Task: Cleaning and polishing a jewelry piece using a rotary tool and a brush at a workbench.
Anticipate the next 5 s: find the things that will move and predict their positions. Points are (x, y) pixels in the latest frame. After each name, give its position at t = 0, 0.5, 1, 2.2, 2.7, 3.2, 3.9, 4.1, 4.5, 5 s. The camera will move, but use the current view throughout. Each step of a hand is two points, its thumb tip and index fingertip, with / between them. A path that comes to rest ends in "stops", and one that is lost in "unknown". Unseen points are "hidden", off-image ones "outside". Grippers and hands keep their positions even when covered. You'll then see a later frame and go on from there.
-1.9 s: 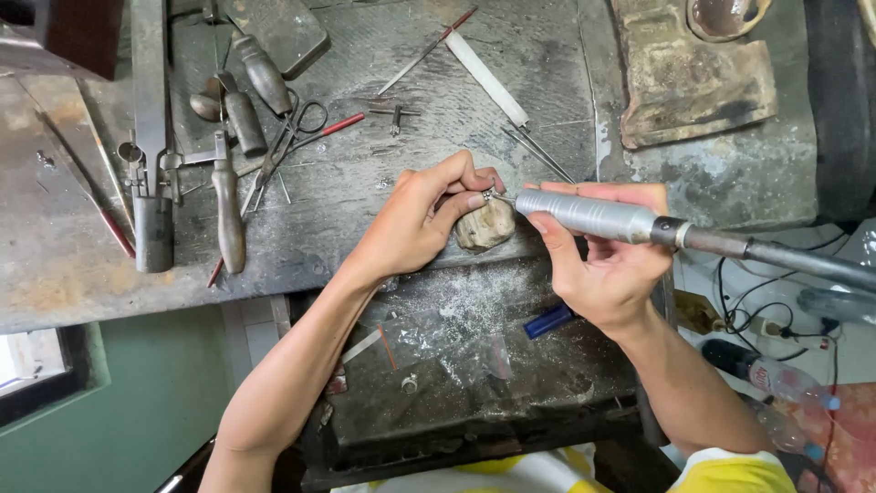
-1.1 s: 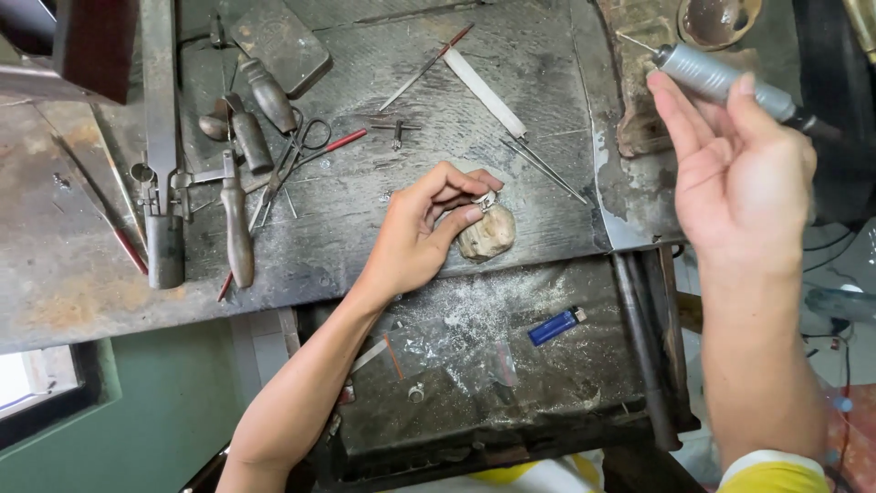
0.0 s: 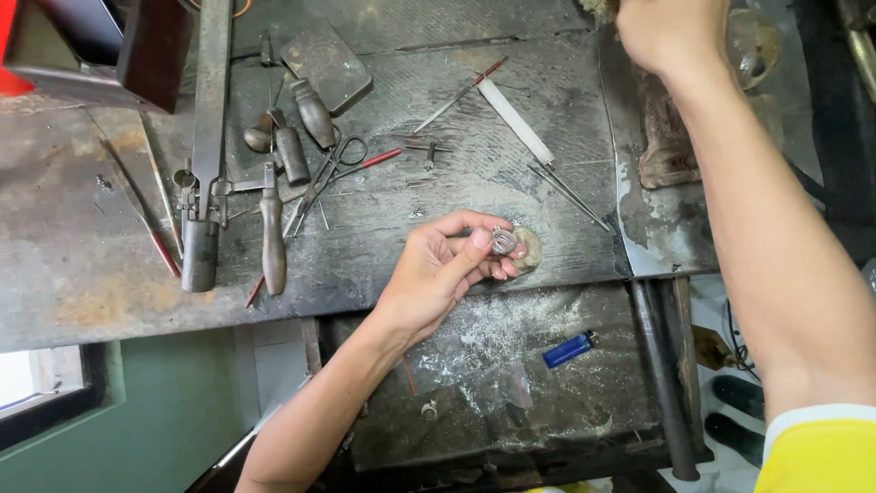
silver rotary tool handpiece: (719, 104) (723, 106) (726, 109) (726, 109) (726, 109) (713, 99) (742, 231) (734, 240) (676, 231) (642, 249)
small silver ring: (502, 242) (497, 244) (468, 322) (471, 364) (506, 342) (512, 218) (518, 224) stops
flat brush with short yellow handle: (600, 7) (594, 0) (517, 314) (507, 329) (348, 235) stops
left hand: (488, 232)/(508, 225) (501, 262)/(504, 220) (470, 331)/(481, 307) (479, 373)/(473, 358) (509, 356)/(502, 340) (522, 230)/(506, 227) (515, 238)/(521, 220) stops
right hand: outside/(648, 1) outside (538, 324)/(549, 310) (509, 346)/(528, 320) (442, 251)/(441, 178) (705, 113)/(720, 92) (729, 225)/(799, 221) (712, 238)/(783, 231) (656, 231)/(694, 209) (614, 251)/(665, 240)

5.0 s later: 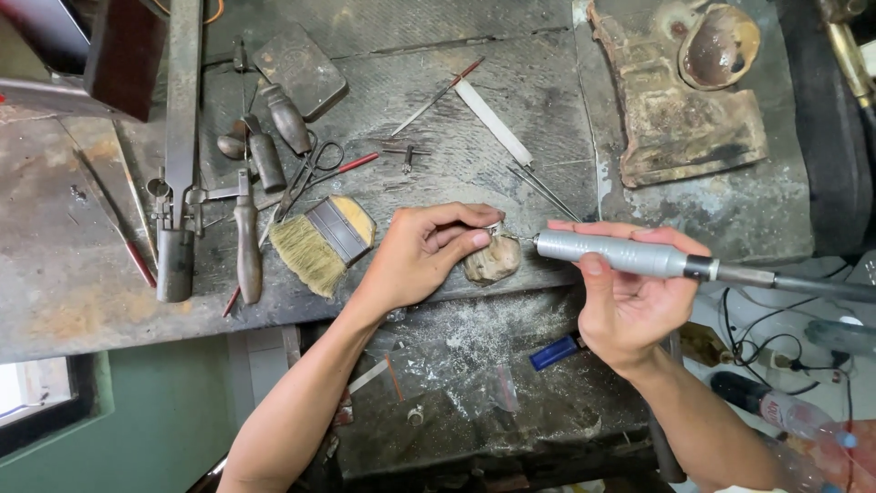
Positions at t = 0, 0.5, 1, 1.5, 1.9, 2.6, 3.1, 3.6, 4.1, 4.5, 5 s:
silver rotary tool handpiece: (612, 253) (604, 254) (603, 254) (597, 258) (597, 255) (593, 257) (592, 254) (598, 259) (597, 255) (587, 260) (581, 261)
left hand: (487, 238)/(494, 228) (487, 234)/(488, 235) stops
right hand: (585, 256)/(635, 243) (576, 255)/(627, 243) (576, 255)/(623, 244) (564, 252)/(614, 246) (563, 254)/(634, 249) (552, 254)/(606, 235) (551, 252)/(602, 232) (562, 258)/(615, 242) (560, 252)/(613, 241) (542, 257)/(591, 236) (537, 255)/(594, 236)

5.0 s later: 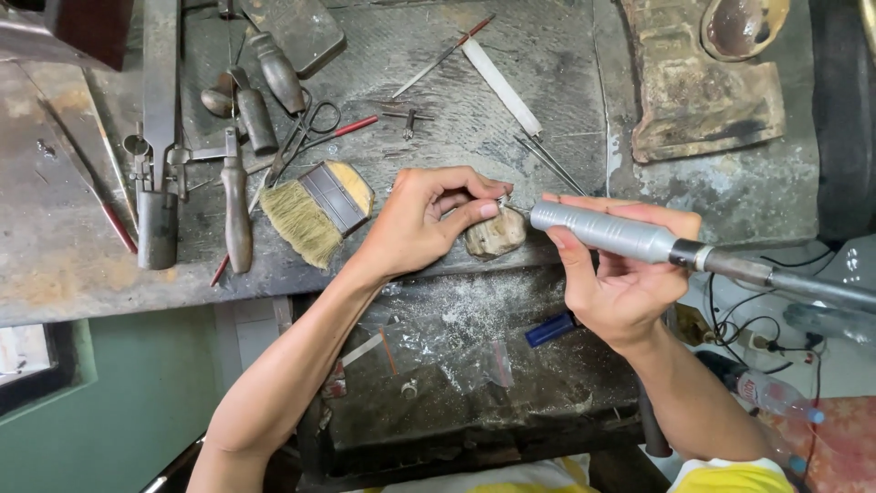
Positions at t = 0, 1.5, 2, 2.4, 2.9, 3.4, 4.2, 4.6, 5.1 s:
right hand: (550, 226)/(614, 207) (549, 238)/(599, 217) (547, 232)/(596, 213) (566, 233)/(623, 217) (557, 232)/(610, 215) (546, 230)/(599, 212) (549, 228)/(604, 207) (574, 230)/(626, 210) (556, 229)/(609, 209)

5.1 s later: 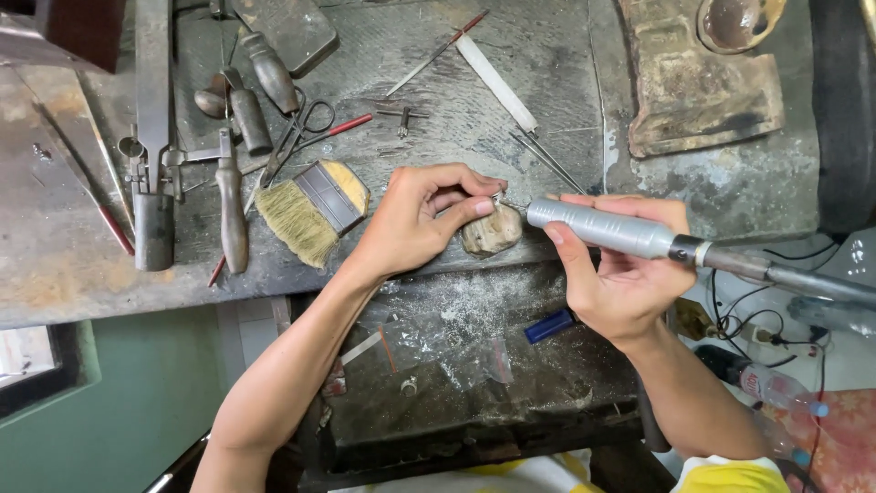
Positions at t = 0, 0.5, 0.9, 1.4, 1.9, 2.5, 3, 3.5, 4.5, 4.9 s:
silver rotary tool handpiece: (601, 229) (597, 230) (593, 233) (605, 235) (598, 232) (700, 200) (729, 137) (700, 74) (705, 80) (705, 80)
small silver ring: (498, 197) (499, 198) (499, 200) (497, 197) (498, 198) (497, 195) (480, 182) (477, 216) (448, 318) (444, 320)
flat brush with short yellow handle: (313, 208) (313, 208) (313, 208) (313, 208) (313, 208) (313, 208) (313, 208) (313, 208) (294, 221) (355, 256)
left hand: (492, 204)/(489, 207) (493, 204)/(490, 208) (492, 205)/(489, 208) (490, 204)/(490, 204) (492, 205)/(489, 208) (490, 202)/(502, 181) (467, 173)/(483, 169) (465, 209)/(486, 199) (453, 323)/(450, 307) (445, 324)/(440, 311)
right hand: (551, 227)/(604, 206) (543, 229)/(597, 209) (540, 233)/(593, 213) (553, 231)/(607, 213) (545, 231)/(599, 210) (665, 191)/(727, 185) (732, 133)/(737, 124) (716, 148)/(740, 77) (322, 263)/(292, 180) (379, 263)/(367, 253)

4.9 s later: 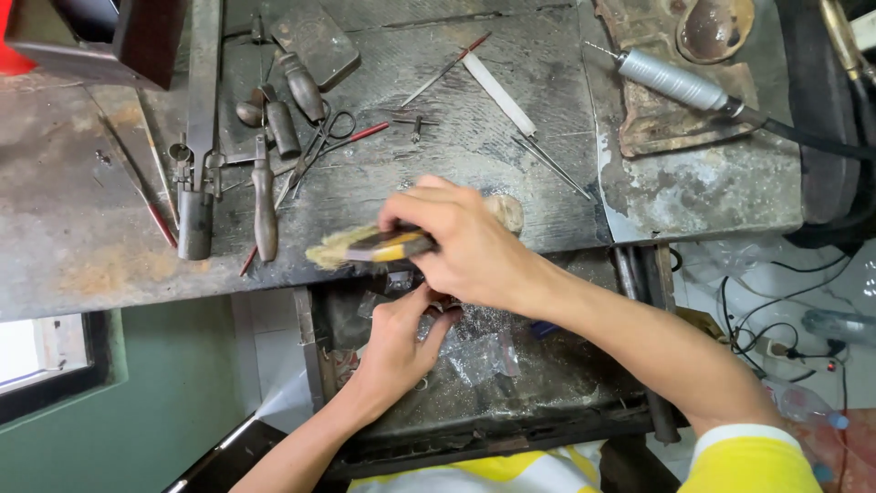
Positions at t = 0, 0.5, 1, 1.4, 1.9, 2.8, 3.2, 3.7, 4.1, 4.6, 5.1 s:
silver rotary tool handpiece: (672, 81) (672, 81) (672, 81) (672, 81) (669, 82) (642, 191) (620, 202) (600, 209) (600, 209) (598, 209) (594, 216)
small silver ring: (453, 307) (449, 309) (444, 312) (486, 334) (495, 192) stops
flat brush with short yellow handle: (372, 246) (492, 305) (496, 260) (333, 198) stops
left hand: (453, 310)/(449, 298) (455, 322)/(455, 279) (452, 320)/(451, 305) (491, 339)/(490, 326) (498, 206)/(500, 181) (491, 203)/(500, 190) (491, 205)/(495, 198) (492, 203)/(491, 201) (492, 203)/(488, 204) stops
right hand: (395, 247)/(385, 236) (509, 317)/(513, 300) (501, 283)/(527, 256) (389, 246)/(383, 168) (653, 99)/(670, 74) (612, 195)/(650, 175) (591, 206)/(638, 189) (570, 213)/(615, 196) (568, 212)/(614, 195) (564, 211)/(614, 197) (554, 215)/(608, 196)

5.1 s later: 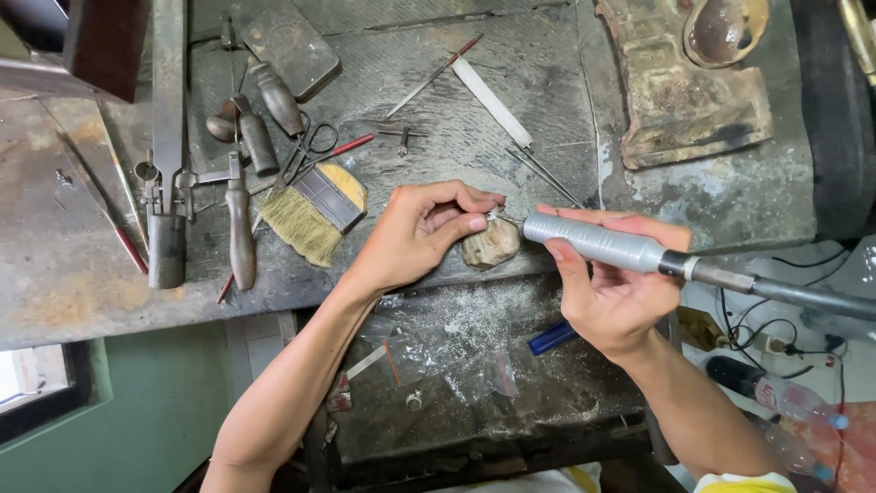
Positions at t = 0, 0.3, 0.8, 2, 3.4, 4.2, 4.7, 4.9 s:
silver rotary tool handpiece: (595, 242) (597, 238) (598, 239) (596, 242) (626, 238) (597, 239) stops
right hand: (552, 239)/(611, 222) (553, 237)/(608, 218) (553, 237)/(635, 232) (547, 238)/(639, 237) (597, 241)/(646, 226) (556, 238)/(600, 218) (552, 236)/(628, 248) (548, 241)/(619, 228)

